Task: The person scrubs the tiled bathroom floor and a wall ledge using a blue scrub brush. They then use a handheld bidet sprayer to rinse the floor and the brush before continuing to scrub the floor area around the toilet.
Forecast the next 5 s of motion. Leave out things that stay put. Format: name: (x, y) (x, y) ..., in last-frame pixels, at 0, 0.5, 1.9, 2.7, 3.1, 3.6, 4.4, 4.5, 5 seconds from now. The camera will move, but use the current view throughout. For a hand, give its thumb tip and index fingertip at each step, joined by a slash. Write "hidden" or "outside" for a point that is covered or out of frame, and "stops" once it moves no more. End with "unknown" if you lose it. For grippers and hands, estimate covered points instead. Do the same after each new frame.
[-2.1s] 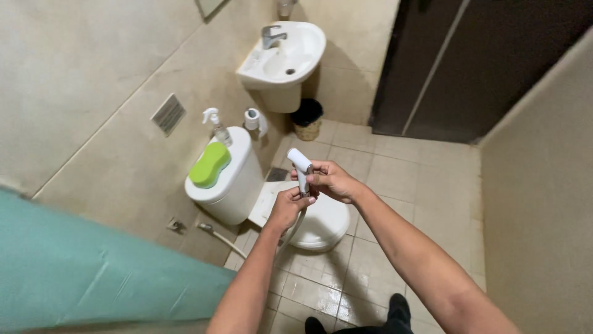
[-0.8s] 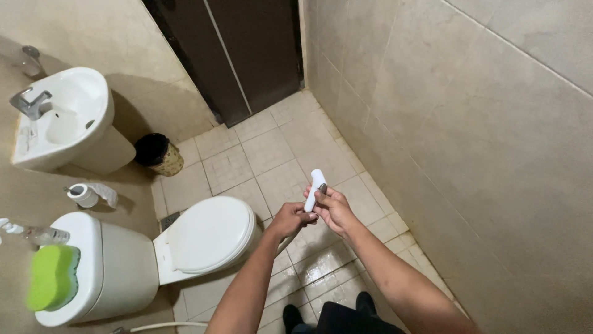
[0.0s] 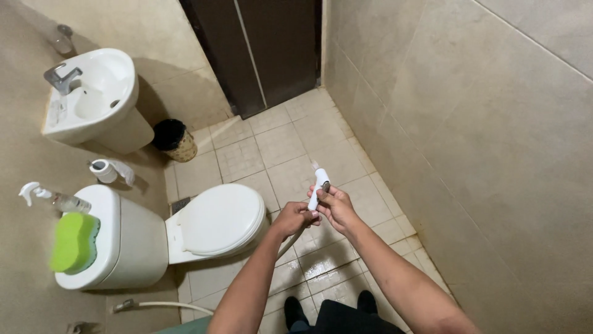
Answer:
white handheld bidet sprayer: (318, 188) (314, 189) (342, 191) (336, 177) (347, 184) (369, 202) (371, 229) (374, 231) (368, 257)
left hand: (315, 212)/(318, 214) (312, 212)/(315, 214) (337, 216)/(340, 215) (329, 205)/(332, 207) (340, 208)/(341, 211) (358, 230)/(358, 232) (361, 256)/(362, 258) (366, 262)/(367, 264) (368, 289)/(370, 290)
right hand: (320, 190)/(314, 186) (315, 191)/(310, 187) (344, 192)/(338, 187) (341, 179)/(333, 174) (350, 183)/(344, 178) (373, 202)/(365, 196) (376, 228)/(366, 222) (380, 231)/(369, 226) (377, 258)/(364, 251)

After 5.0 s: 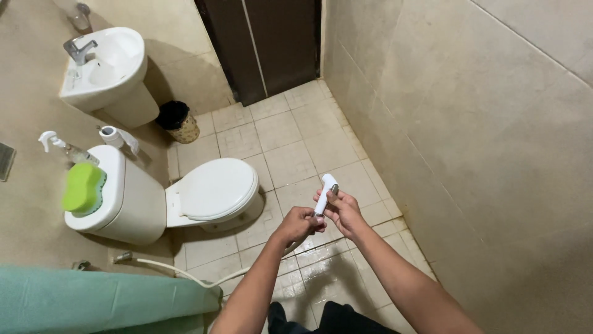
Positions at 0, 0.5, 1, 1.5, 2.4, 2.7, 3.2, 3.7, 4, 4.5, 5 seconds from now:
white handheld bidet sprayer: (325, 193) (327, 192) (326, 197) (325, 197) (313, 197) (303, 201) (311, 209) (345, 219) (351, 228) (348, 228) (343, 217)
left hand: (322, 218)/(324, 221) (319, 217)/(321, 220) (315, 219)/(316, 223) (312, 218)/(313, 221) (305, 222)/(308, 224) (297, 225)/(300, 228) (304, 233)/(308, 236) (332, 241)/(333, 245) (336, 249)/(336, 253) (332, 249)/(331, 252) (328, 242)/(331, 242)
right hand: (331, 192)/(323, 190) (332, 191)/(325, 189) (330, 195)/(325, 193) (329, 196)/(324, 193) (319, 195)/(313, 193) (307, 198)/(301, 197) (316, 206)/(309, 205) (350, 218)/(343, 214) (356, 228)/(350, 223) (352, 230)/(347, 224) (344, 220)/(342, 212)

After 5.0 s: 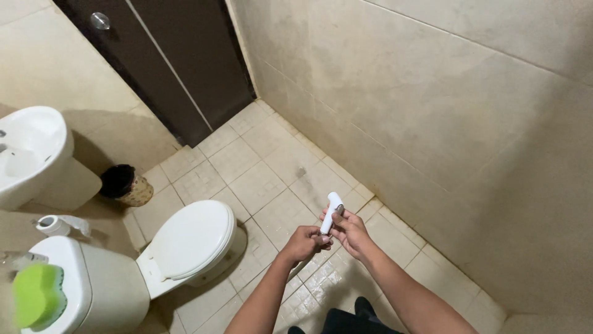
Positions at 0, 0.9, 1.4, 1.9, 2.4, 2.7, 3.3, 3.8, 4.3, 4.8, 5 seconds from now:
white handheld bidet sprayer: (331, 212) (342, 231) (348, 238) (332, 232) (314, 230) (310, 230) (324, 221) (339, 221) (344, 245) (357, 276) (366, 295)
left hand: (327, 239)/(330, 239) (337, 255)/(340, 256) (342, 261)/(345, 262) (332, 260)/(334, 259) (318, 258)/(320, 255) (315, 257)/(318, 254) (328, 251)/(329, 247) (336, 248)/(338, 246) (339, 272)/(342, 268) (352, 308)/(355, 302) (361, 328)/(362, 322)
right hand: (334, 213)/(329, 208) (343, 232)/(338, 228) (350, 236)/(344, 233) (335, 230)/(328, 229) (317, 227)/(309, 226) (313, 228)/(305, 226) (328, 222)/(320, 218) (342, 221)/(335, 217) (347, 246)/(340, 240) (363, 279)/(354, 269) (370, 298)/(362, 287)

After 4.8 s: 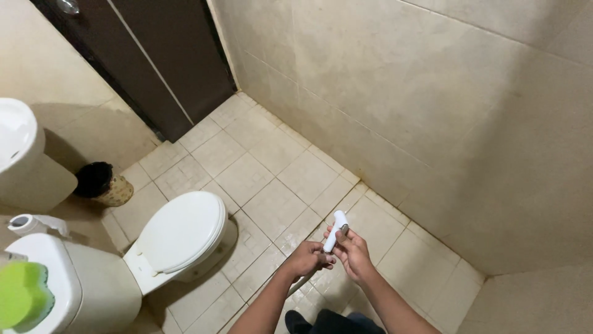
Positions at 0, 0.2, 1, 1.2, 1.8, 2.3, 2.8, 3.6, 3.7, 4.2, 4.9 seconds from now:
white handheld bidet sprayer: (335, 231) (343, 246) (316, 280) (309, 278) (326, 266) (343, 258) (349, 258) (298, 236) (280, 233) (190, 239) (123, 263)
left hand: (331, 258)/(334, 254) (339, 274)/(341, 271) (322, 311)/(325, 304) (315, 309)/(316, 303) (323, 295)/(326, 290) (338, 287)/(340, 285) (345, 288)/(347, 284) (307, 263)/(305, 257) (291, 260)/(290, 253) (212, 259)/(213, 251) (156, 267)/(152, 262)
right hand: (340, 231)/(333, 226) (347, 247)/(340, 240) (320, 279)/(311, 275) (313, 277)/(304, 274) (329, 265)/(321, 261) (347, 259)/(340, 252) (353, 259)/(346, 253) (302, 238)/(294, 232) (283, 234)/(276, 229) (188, 241)/(183, 240) (120, 266)/(111, 267)

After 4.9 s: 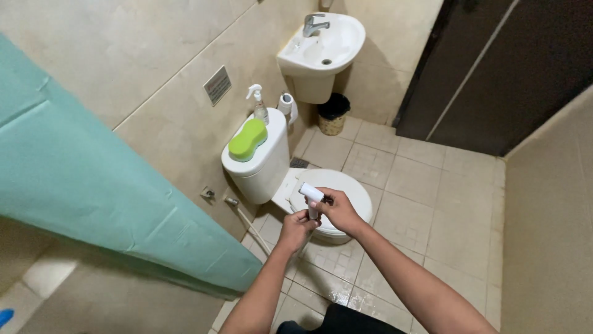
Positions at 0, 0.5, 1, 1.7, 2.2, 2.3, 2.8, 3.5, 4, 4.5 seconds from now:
white handheld bidet sprayer: (312, 199) (289, 178) (259, 160) (244, 130) (252, 123) (253, 121) (250, 114) (229, 123) (215, 140) (218, 149)
left hand: (317, 223)/(319, 217) (297, 206)/(296, 196) (276, 190)/(276, 183) (262, 165)/(260, 161) (263, 159)/(260, 153) (262, 157)/(261, 153) (258, 150)/(258, 144) (241, 163)/(241, 162) (226, 159)/(227, 159) (227, 167)/(226, 166)
right hand: (312, 204)/(308, 196) (290, 188)/(283, 180) (264, 174)/(258, 166) (249, 151)/(241, 145) (254, 148)/(243, 145) (253, 147)/(243, 144) (250, 144)/(242, 140) (232, 143)/(225, 139) (222, 158)/(215, 154) (224, 164)/(218, 160)

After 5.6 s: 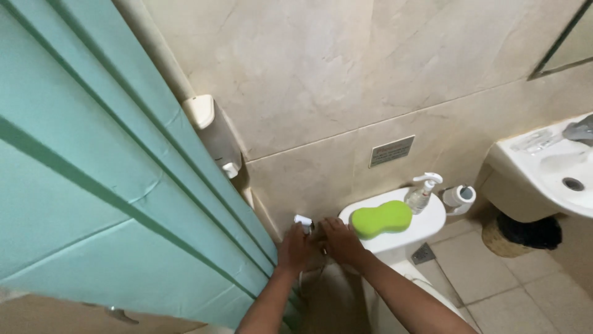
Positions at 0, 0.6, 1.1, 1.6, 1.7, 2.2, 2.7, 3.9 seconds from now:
left hand: (310, 232)/(303, 228) (332, 251)/(316, 229) (335, 263)/(319, 242) (314, 296)/(300, 275) (299, 312)/(285, 290) outside (171, 325)/(147, 308) (170, 205)/(166, 181)
right hand: (322, 242)/(323, 221) (352, 252)/(353, 224) (347, 266)/(344, 237) (322, 298)/(317, 271) (308, 308)/(302, 281) (242, 330)/(235, 297) (220, 278)/(216, 245) (205, 205)/(201, 179)

